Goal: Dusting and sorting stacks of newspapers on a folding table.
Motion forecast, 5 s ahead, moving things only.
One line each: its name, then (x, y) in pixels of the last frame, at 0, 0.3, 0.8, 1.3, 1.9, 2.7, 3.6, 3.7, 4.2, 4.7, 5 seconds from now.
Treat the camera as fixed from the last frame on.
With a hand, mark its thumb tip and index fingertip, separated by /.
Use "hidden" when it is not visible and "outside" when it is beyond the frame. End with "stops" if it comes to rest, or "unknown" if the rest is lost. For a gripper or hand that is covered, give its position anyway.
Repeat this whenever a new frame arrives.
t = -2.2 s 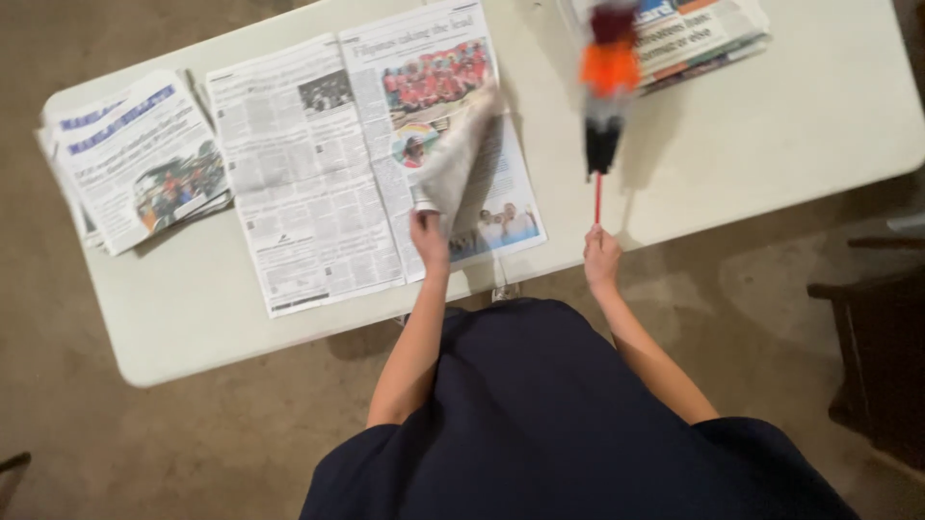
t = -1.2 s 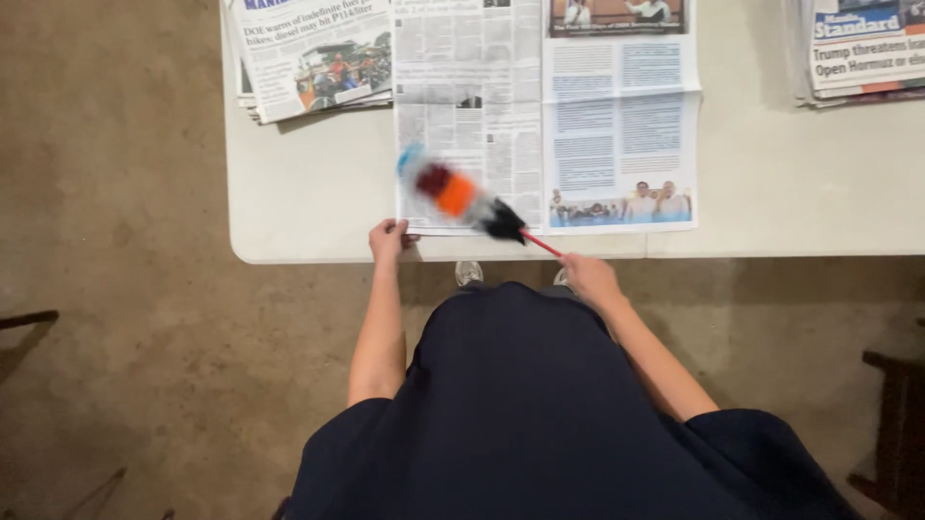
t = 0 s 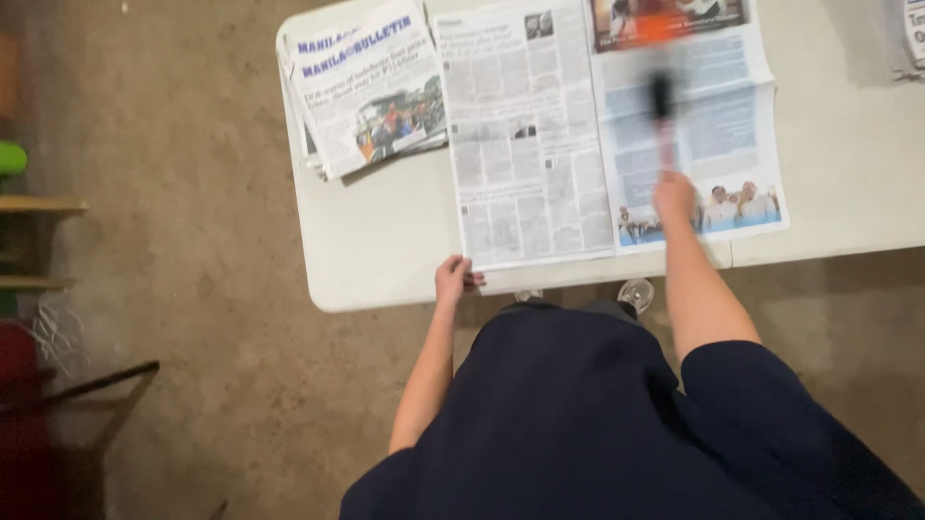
multicolored feather duster with red handle: (661, 69) (598, 127) (734, 154) (824, 143) (793, 167) (751, 128) (536, 201) (522, 210) (536, 80) (603, 183) (811, 150)
open broadsheet newspaper: (601, 118) (590, 127) (580, 124) (580, 124) (566, 131) (598, 130) (600, 116) (593, 117) (602, 114) (602, 124) (601, 125)
left hand: (467, 259)/(471, 260) (462, 261)/(465, 262) (479, 247)/(443, 238) (708, 227)/(707, 223) (718, 225)/(715, 221) (506, 247)/(495, 239) (464, 243)/(469, 244) (461, 246)/(467, 251) (462, 245)/(464, 242) (468, 247)/(461, 248) (472, 239)/(440, 237)
right hand: (655, 171)/(653, 175) (666, 183)/(670, 191) (730, 253)/(727, 264) (813, 248)/(803, 264) (812, 267)/(798, 291) (759, 235)/(749, 261) (614, 263)/(615, 268) (604, 248)/(612, 257) (603, 154)/(605, 159) (703, 222)/(710, 230) (762, 256)/(753, 264)

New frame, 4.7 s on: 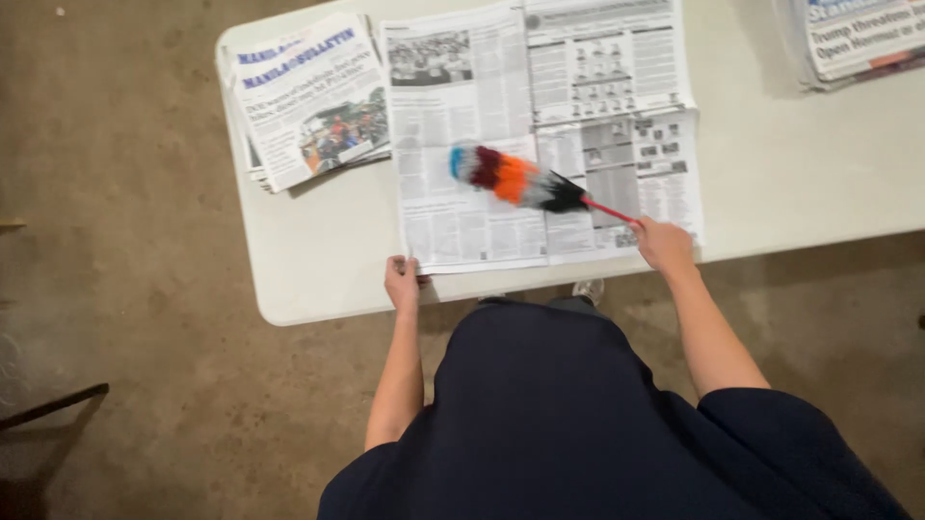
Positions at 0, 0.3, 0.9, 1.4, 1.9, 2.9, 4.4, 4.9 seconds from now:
multicolored feather duster with red handle: (541, 188) (728, 151) (752, 147) (725, 163) (731, 161) (721, 138) (490, 234) (537, 104)
left hand: (413, 257)/(406, 258) (414, 249)/(382, 248) (614, 237)/(610, 230) (651, 251)/(644, 247) (650, 246)/(645, 244) (532, 222)/(534, 219) (414, 269)/(429, 275) (421, 273)/(432, 280)
right hand: (634, 223)/(642, 229) (691, 253)/(685, 260) (750, 247)/(734, 265) (726, 259)/(712, 280) (735, 258)/(719, 279) (733, 246)/(719, 268) (576, 272)/(583, 278) (554, 187)/(555, 205)

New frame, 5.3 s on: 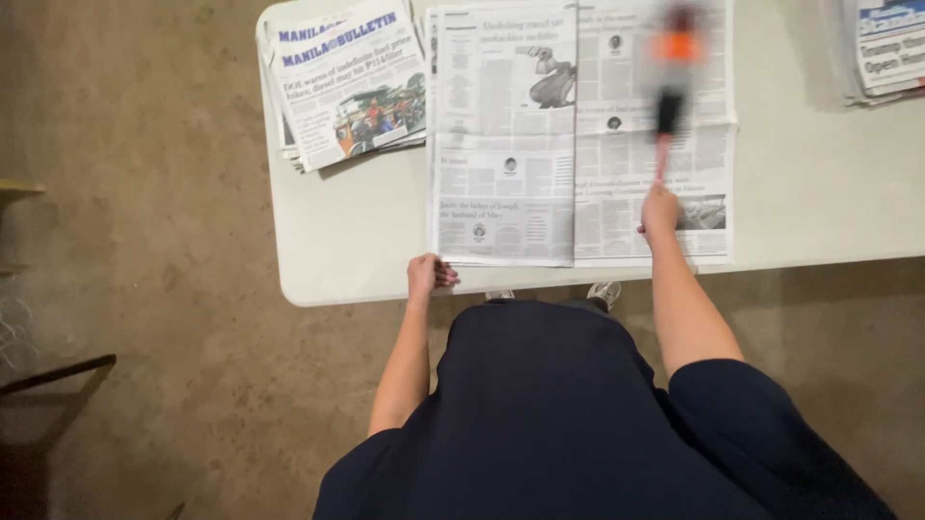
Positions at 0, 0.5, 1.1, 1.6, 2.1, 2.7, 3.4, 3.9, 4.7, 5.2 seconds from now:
multicolored feather duster with red handle: (673, 84) (720, 136) (786, 171) (751, 189) (780, 172) (738, 167) (636, 162) (654, 110) (579, 177) (615, 240)
open broadsheet newspaper: (575, 136) (561, 132) (564, 141) (567, 143) (570, 160) (602, 151) (600, 147) (595, 141) (598, 146) (605, 137)
left hand: (435, 255)/(446, 264) (423, 252)/(435, 255) (604, 245)/(604, 231) (655, 252)/(652, 250) (625, 215)/(626, 213) (472, 252)/(478, 242) (457, 250)/(463, 260) (456, 250)/(464, 262) (450, 248)/(461, 262) (445, 252)/(426, 241)
right hand: (658, 177)/(645, 197) (698, 232)/(693, 249) (771, 269)/(763, 290) (772, 282)/(765, 306) (776, 274)/(765, 298) (737, 260)/(724, 281) (653, 255)/(652, 269) (628, 205)/(620, 229) (660, 236)/(667, 245) (705, 294)/(713, 304)

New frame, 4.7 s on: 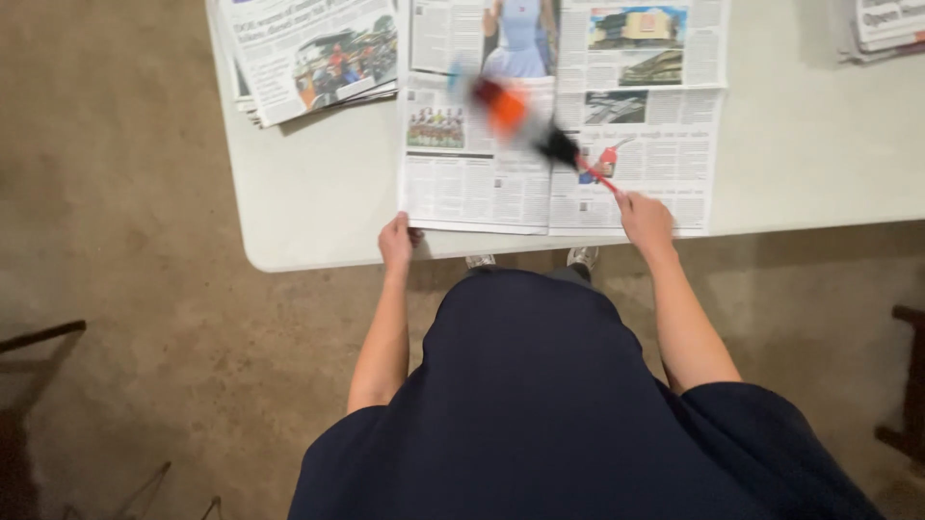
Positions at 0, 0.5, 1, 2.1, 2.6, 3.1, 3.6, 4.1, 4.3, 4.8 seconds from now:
multicolored feather duster with red handle: (536, 130) (575, 199) (747, 124) (710, 101) (708, 102) (716, 103) (722, 96) (740, 85) (770, 88) (655, 92)
open broadsheet newspaper: (554, 95) (558, 84) (558, 84) (569, 79) (556, 91) (572, 90) (581, 90) (580, 95) (573, 98) (568, 94)
left hand: (401, 210)/(415, 225) (395, 215)/(373, 203) (595, 199)/(600, 187) (644, 224)/(649, 208) (640, 208)/(641, 204) (653, 220)/(650, 205) (673, 198)/(670, 187) (654, 188)/(651, 181) (613, 167)/(610, 163) (432, 203)/(427, 194)
right hand: (618, 193)/(626, 203) (663, 253)/(671, 263) (733, 232)/(720, 257) (687, 208)/(689, 213) (688, 208)/(690, 210) (689, 209)/(699, 207) (676, 199)/(687, 210) (683, 191)/(687, 204) (722, 190)/(719, 202) (681, 203)/(673, 217)

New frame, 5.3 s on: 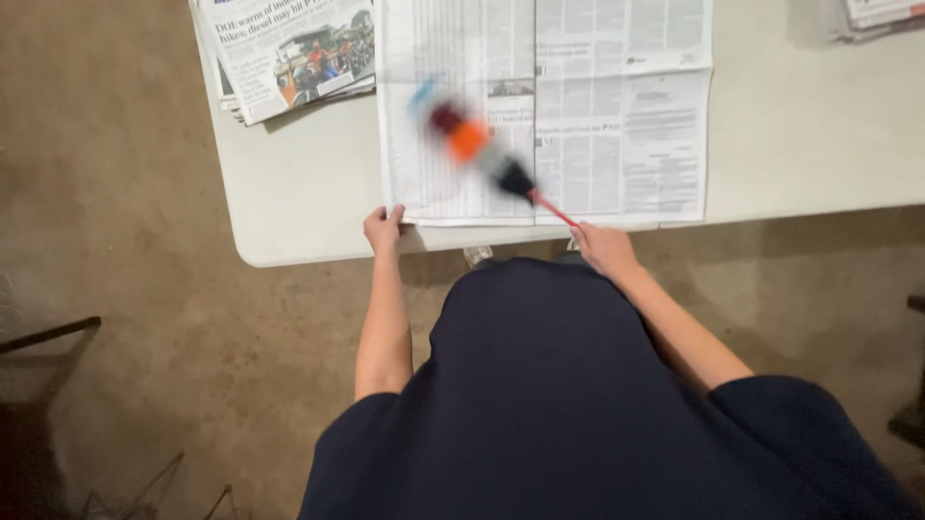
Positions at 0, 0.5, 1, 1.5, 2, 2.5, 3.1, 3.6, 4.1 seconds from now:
multicolored feather duster with red handle: (494, 162) (445, 121) (511, 61) (578, 157) (646, 193) (740, 105) (746, 81) (624, 114) (495, 155)
left hand: (400, 204)/(394, 206) (387, 202)/(396, 207) (381, 207)/(391, 213) (383, 211)/(388, 217) (516, 198)/(515, 192) (653, 216)/(646, 204) (622, 181)/(618, 181) (406, 185)/(408, 175) (389, 200)/(389, 213)
right hand: (574, 231)/(581, 233) (533, 178)/(540, 186) (575, 147)/(576, 149) (635, 238)/(642, 246) (722, 258)/(730, 269) (764, 215)/(766, 241) (730, 203)/(715, 224) (664, 207)/(654, 228) (573, 232)/(578, 239)

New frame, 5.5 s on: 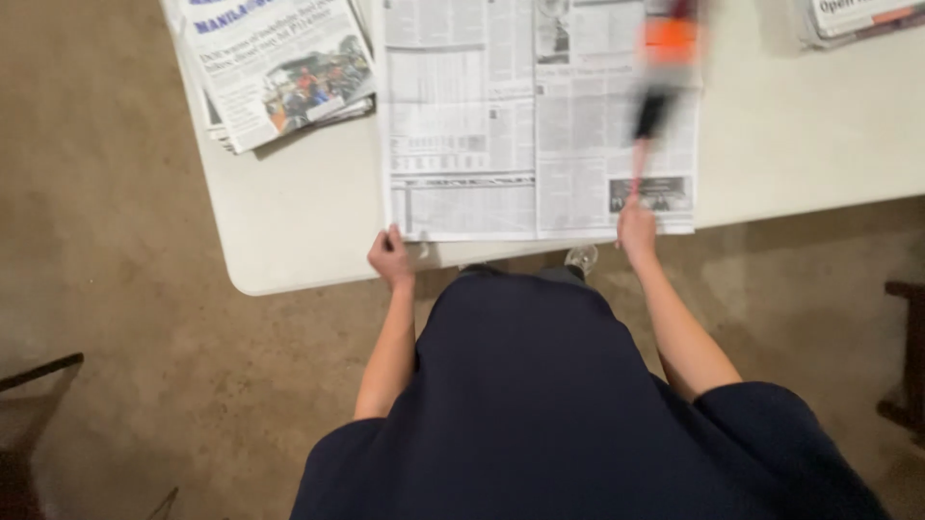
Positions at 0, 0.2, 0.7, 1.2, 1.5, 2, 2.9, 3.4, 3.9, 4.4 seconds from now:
multicolored feather duster with red handle: (661, 79) (541, 213) (741, 143) (714, 143) (720, 136) (689, 87) (757, 107) (759, 171) (660, 123) (613, 77)
open broadsheet newspaper: (535, 95) (535, 95) (535, 95) (526, 108) (530, 112) (540, 111) (525, 118) (528, 123) (568, 145) (580, 137)
left hand: (388, 227)/(392, 247) (430, 204)/(426, 223) (632, 228)/(630, 217) (650, 223)/(648, 221) (655, 215)/(650, 213) (664, 209)/(660, 203) (566, 151)/(559, 151) (389, 217)/(398, 211) (419, 232)/(424, 233) (420, 225)/(424, 235)
right hand: (634, 193)/(621, 227) (637, 255)/(638, 256) (720, 249)/(712, 275) (722, 246)/(713, 270) (720, 242)/(710, 261) (677, 208)/(675, 210) (687, 221)/(685, 228) (702, 262)/(688, 268) (647, 240)/(639, 244) (603, 178)/(594, 191)

